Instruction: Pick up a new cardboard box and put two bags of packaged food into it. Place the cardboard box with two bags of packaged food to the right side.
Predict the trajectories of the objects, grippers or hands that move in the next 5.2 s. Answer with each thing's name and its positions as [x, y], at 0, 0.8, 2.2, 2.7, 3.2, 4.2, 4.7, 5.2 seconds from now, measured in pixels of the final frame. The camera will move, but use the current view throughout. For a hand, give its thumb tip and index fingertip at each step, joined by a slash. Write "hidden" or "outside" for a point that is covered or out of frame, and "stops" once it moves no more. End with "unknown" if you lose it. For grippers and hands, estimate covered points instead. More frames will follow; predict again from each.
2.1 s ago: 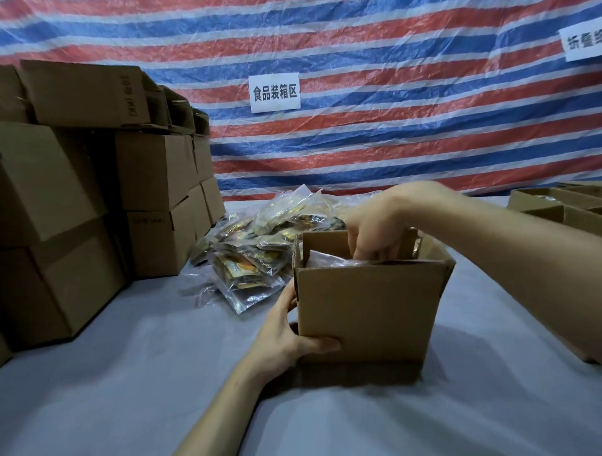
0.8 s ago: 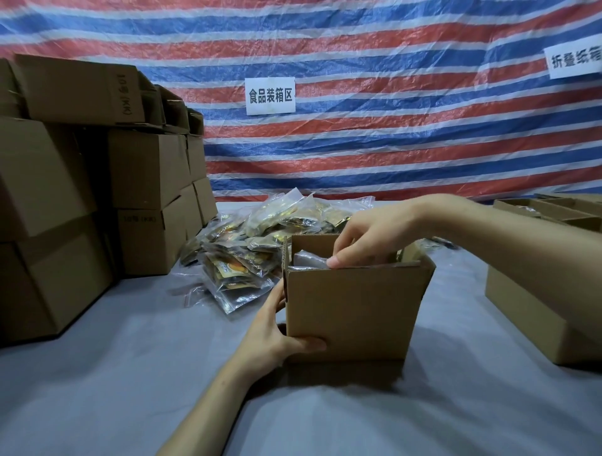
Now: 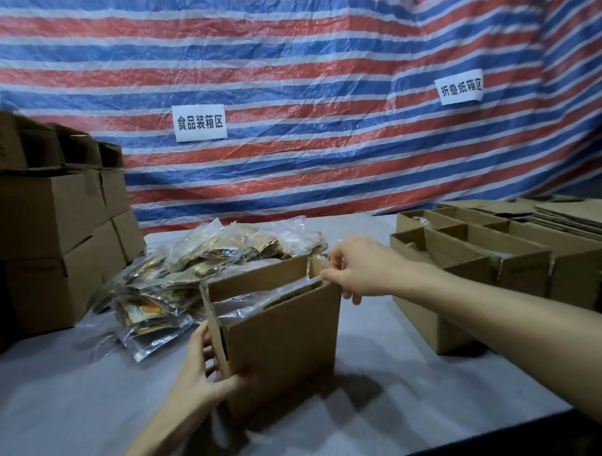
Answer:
open brown cardboard box: [277, 334] [354, 265] [395, 238] [390, 240] [340, 253] stops
clear bag of packaged food: [263, 301] [337, 240] [388, 226] hidden hidden hidden hidden hidden
open brown cardboard box: hidden hidden hidden hidden outside outside hidden [196, 298]
left hand: [254, 390]/[228, 315] [367, 277]/[309, 276] [386, 263]/[384, 253] [350, 254]/[355, 262] [125, 259]/[120, 256] outside outside [145, 263]/[136, 242]
right hand: [319, 270]/[332, 281] [422, 243]/[422, 236] [410, 237]/[406, 236] [380, 221]/[378, 212] [239, 279]/[246, 281] [171, 279]/[162, 277] [173, 279]/[156, 237] [253, 282]/[238, 214]

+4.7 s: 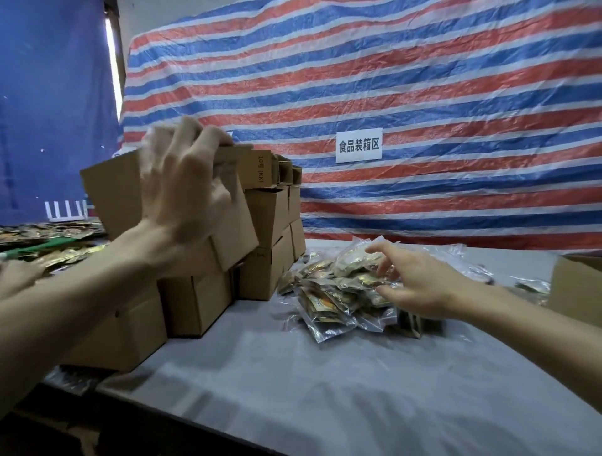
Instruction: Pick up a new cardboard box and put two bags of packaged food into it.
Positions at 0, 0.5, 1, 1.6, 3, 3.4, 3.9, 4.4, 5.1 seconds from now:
open brown cardboard box: [174, 214] [407, 307] [416, 347] [408, 346] [409, 345] [409, 345] [412, 342] stops
clear bag of packaged food: hidden hidden hidden hidden [491, 336] [492, 334] [483, 324] [487, 277] [413, 240]
left hand: [215, 170]/[223, 141] [370, 270]/[372, 253] [375, 342]/[355, 287] [377, 391]/[360, 335] [382, 390]/[364, 334] [381, 387]/[366, 335] [383, 379]/[369, 329] [377, 388]/[369, 329] [380, 393]/[367, 327]
right hand: [373, 285]/[362, 249] [437, 305]/[429, 239] [454, 347]/[451, 308] [467, 303]/[462, 297] [512, 305]/[536, 294] [510, 311]/[504, 309] [474, 296]/[467, 296] [488, 203]/[475, 204] [433, 172]/[417, 177]

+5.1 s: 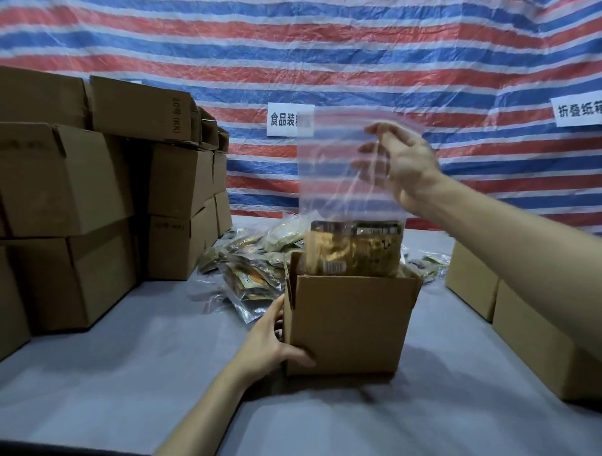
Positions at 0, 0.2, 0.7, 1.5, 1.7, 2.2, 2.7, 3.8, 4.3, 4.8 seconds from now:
clear bag of packaged food: [354, 207] [341, 236] [351, 258] [332, 268] [334, 263] [349, 262] [347, 273] hidden hidden hidden
right hand: [378, 134]/[363, 136] [353, 182]/[339, 190] [370, 252]/[367, 269] [349, 271]/[350, 287] [354, 253]/[360, 268] [377, 280]/[357, 241] [369, 285]/[363, 257] unknown

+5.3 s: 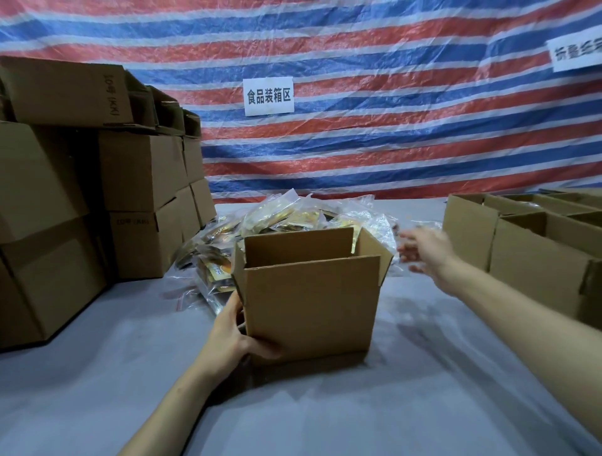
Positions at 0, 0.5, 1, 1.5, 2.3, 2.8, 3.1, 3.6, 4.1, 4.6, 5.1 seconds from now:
open brown cardboard box: [310, 299] [298, 297] [294, 296] [301, 297] [301, 296] [306, 294] [308, 294] [313, 297] stops
clear bag of packaged food: [378, 237] [378, 237] [386, 252] [383, 275] [387, 292] [393, 274] [391, 237] [355, 142] [333, 168] [277, 197] [327, 202]
left hand: [269, 366]/[267, 304] [271, 361]/[263, 304] [274, 360]/[259, 310] [278, 362]/[265, 304] [278, 359]/[264, 302] [276, 359]/[266, 299] [278, 358]/[265, 289] [274, 363]/[268, 287] [279, 363]/[268, 285] [277, 363]/[267, 305] [279, 362]/[268, 289]
right hand: [403, 238]/[398, 241] [402, 272]/[389, 268] [405, 261]/[409, 241] [387, 234]/[388, 228] [394, 248]/[390, 242] [398, 202]/[390, 201] [401, 140]/[402, 142] [369, 25]/[361, 39] [308, 71]/[304, 88] [260, 103]/[261, 122] [322, 135]/[317, 144]

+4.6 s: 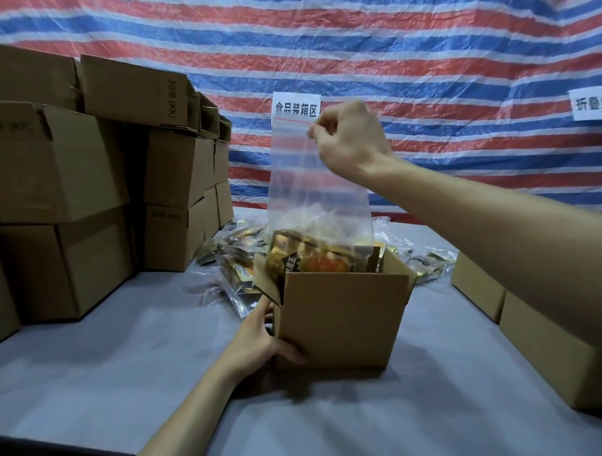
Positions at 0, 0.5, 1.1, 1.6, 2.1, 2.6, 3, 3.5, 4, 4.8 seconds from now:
open brown cardboard box: [339, 313] [340, 310] [340, 311] [339, 309] [341, 313] [341, 312] [342, 313] [342, 312] [341, 312] [399, 310]
clear bag of packaged food: [318, 212] [363, 222] [355, 218] [318, 244] [335, 250] [327, 249] [325, 263] hidden hidden [360, 295]
left hand: [299, 368]/[291, 312] [302, 367]/[294, 296] [298, 367]/[293, 299] [301, 363]/[293, 298] [298, 368]/[291, 299] [302, 367]/[293, 298] [301, 368]/[293, 296] [305, 363]/[293, 294] [304, 363]/[296, 297] [389, 383]/[339, 304]
right hand: [317, 126]/[314, 142] [365, 160]/[359, 168] [361, 151]/[353, 159] [334, 258]/[332, 255] [354, 240]/[349, 266] [339, 231]/[338, 237] [346, 270]/[348, 282] [311, 255]/[319, 280] [313, 274]/[335, 292] [438, 280]/[435, 284]

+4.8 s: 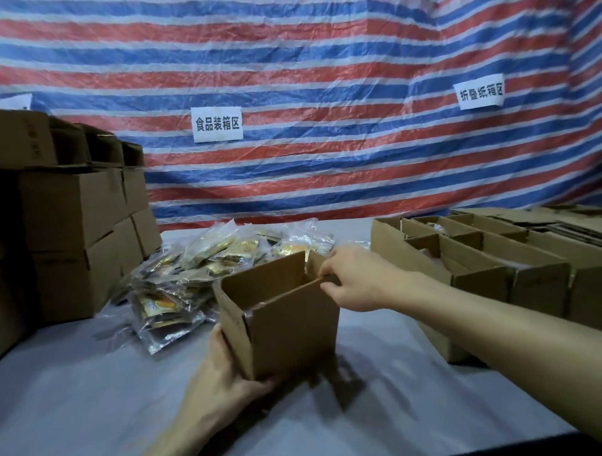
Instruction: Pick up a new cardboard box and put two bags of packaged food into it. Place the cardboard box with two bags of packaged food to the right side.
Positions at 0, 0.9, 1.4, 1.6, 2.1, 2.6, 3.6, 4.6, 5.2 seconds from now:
open brown cardboard box: [280, 318] [400, 297] [415, 299] [412, 299] [414, 302] [372, 285] stops
clear bag of packaged food: [254, 308] [390, 272] [401, 269] [401, 276] [398, 271] hidden hidden hidden hidden
open brown cardboard box: hidden hidden hidden hidden hidden outside outside [227, 373] [222, 355]
left hand: [284, 386]/[241, 320] [417, 346]/[375, 311] [411, 344]/[397, 315] [404, 345]/[408, 331] [398, 336]/[382, 317] [112, 272]/[99, 258] outside [151, 347]/[171, 315] [182, 394]/[197, 347]
right hand: [320, 280]/[323, 283] [417, 259]/[418, 264] [419, 261]/[441, 285] [418, 269]/[445, 294] [405, 249]/[416, 268] [239, 279]/[243, 280] [135, 291]/[130, 291] [254, 280]/[251, 271] [236, 294]/[253, 276]

